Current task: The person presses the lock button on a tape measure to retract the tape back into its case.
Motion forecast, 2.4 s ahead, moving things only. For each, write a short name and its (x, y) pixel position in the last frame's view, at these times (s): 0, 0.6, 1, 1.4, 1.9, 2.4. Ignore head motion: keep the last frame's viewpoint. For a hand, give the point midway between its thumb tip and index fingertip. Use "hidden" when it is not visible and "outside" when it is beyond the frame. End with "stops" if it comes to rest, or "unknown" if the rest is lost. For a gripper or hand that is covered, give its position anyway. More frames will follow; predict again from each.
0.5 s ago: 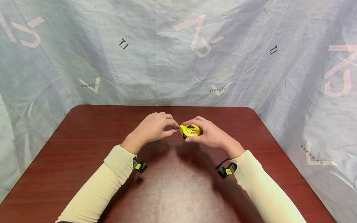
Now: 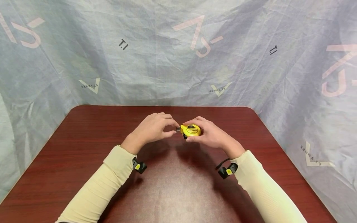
yellow tape measure: (191, 131) (197, 129) (208, 129) (221, 129) (236, 134) (241, 140)
left hand: (177, 131) (172, 130) (161, 129) (147, 126) (128, 128) (113, 129)
right hand: (185, 133) (192, 132) (202, 131) (216, 130) (232, 134) (237, 140)

